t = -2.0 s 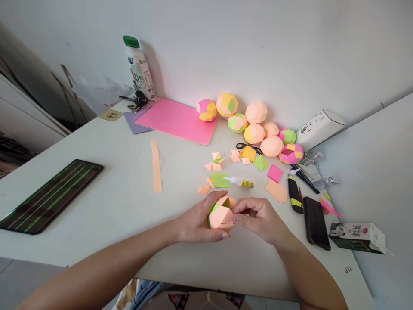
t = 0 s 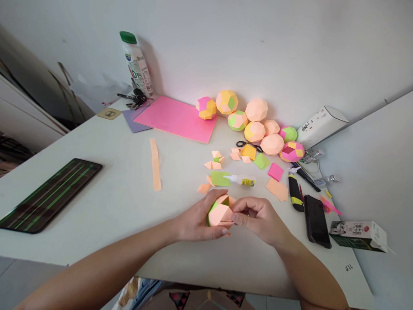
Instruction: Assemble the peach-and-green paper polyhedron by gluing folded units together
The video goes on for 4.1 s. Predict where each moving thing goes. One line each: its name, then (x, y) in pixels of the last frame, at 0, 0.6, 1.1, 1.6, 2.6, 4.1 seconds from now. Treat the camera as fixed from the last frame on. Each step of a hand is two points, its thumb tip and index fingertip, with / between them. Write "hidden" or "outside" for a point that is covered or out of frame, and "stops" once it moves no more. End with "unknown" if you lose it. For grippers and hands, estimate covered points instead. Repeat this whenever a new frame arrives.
left hand: (227, 233)/(230, 192) (227, 232)/(229, 192) (226, 232)/(230, 192) (227, 233)/(230, 192) (226, 232)/(230, 192) (223, 212)/(225, 186)

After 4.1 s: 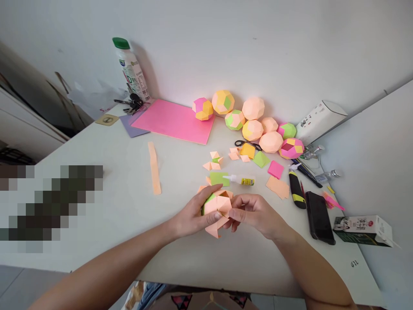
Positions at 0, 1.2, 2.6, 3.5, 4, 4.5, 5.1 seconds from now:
left hand: (222, 212)/(224, 186) (217, 213)/(223, 188) (215, 206)/(228, 201) (213, 203)/(221, 202) stops
right hand: (228, 210)/(233, 217) (224, 197)/(226, 205) (234, 204)/(230, 212) (234, 201)/(226, 208) (234, 203)/(227, 209) (235, 205)/(228, 213) (233, 205)/(228, 214)

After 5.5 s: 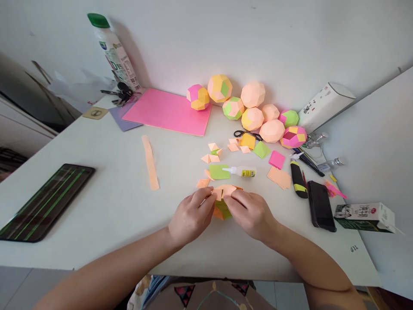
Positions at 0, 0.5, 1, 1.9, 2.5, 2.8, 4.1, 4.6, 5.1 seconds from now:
right hand: (235, 198)/(227, 206) (236, 198)/(227, 204) (235, 198)/(226, 203) (232, 197)/(225, 200) (234, 200)/(226, 197) (234, 205)/(229, 208) (228, 208)/(223, 208) (227, 207)/(220, 206) (229, 207)/(219, 205)

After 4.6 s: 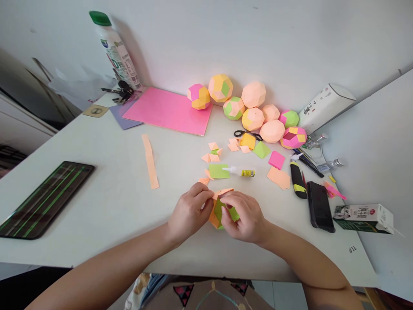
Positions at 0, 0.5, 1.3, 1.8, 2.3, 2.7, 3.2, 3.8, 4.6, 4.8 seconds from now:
right hand: (227, 207)/(220, 205) (228, 206)/(218, 204) (227, 207)/(217, 207) (228, 205)/(219, 204) (227, 199)/(218, 200) (230, 197)/(220, 201) (231, 197)/(222, 202) (230, 199)/(223, 205) (230, 206)/(223, 213) (230, 212)/(231, 217)

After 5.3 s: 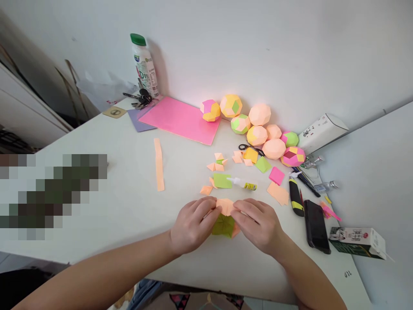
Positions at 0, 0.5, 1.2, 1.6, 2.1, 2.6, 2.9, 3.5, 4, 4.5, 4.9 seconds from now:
partly assembled peach-and-green paper polyhedron: (225, 219) (225, 221) (224, 221) (224, 222) (224, 221) (223, 221) (223, 222) (219, 210) (221, 204) (222, 221) (223, 223)
left hand: (213, 210)/(222, 211) (215, 213)/(224, 212) (215, 215)/(224, 214) (215, 215)/(223, 214) (215, 216)/(223, 214) (215, 217)/(223, 215) (216, 217)/(224, 217) (216, 218)/(219, 223) (224, 219)/(229, 217) (216, 197)/(224, 199) (218, 202)/(226, 201)
right hand: (240, 211)/(235, 220) (239, 213)/(231, 218) (239, 213)/(231, 220) (240, 212)/(232, 220) (238, 214)/(231, 221) (237, 213)/(230, 223) (236, 215)/(230, 223) (237, 216)/(242, 205) (232, 198)/(239, 189) (230, 209)/(231, 196) (227, 213)/(227, 202)

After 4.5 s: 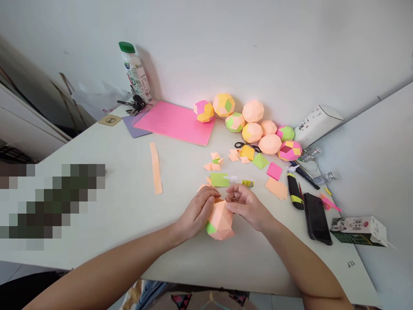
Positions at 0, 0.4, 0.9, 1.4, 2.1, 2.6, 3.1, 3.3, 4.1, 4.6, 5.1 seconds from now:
partly assembled peach-and-green paper polyhedron: (219, 219) (220, 220) (221, 206) (220, 208) (221, 208) (223, 211) (223, 209) (219, 209) (212, 198) (212, 201) (216, 210)
small glue bottle with yellow label: (239, 181) (239, 181) (239, 181) (239, 181) (239, 181) (239, 181) (239, 181) (239, 181) (242, 184) (275, 171) (294, 184)
left hand: (212, 195)/(221, 197) (214, 200)/(223, 199) (215, 197)/(219, 184) (217, 201)/(219, 186) (222, 208)/(222, 186) (222, 209)/(221, 186) (218, 191)/(230, 189) (217, 189)/(231, 189) (206, 181)/(221, 185) (208, 182)/(221, 188) (215, 191)/(225, 191)
right hand: (226, 206)/(227, 194) (223, 210)/(224, 200) (226, 206)/(229, 197) (222, 204)/(226, 206) (224, 207)/(232, 205) (224, 204)/(230, 204) (233, 199)/(231, 198) (238, 202)/(234, 194) (254, 184)/(241, 177) (287, 178)/(288, 162) (313, 183)/(302, 173)

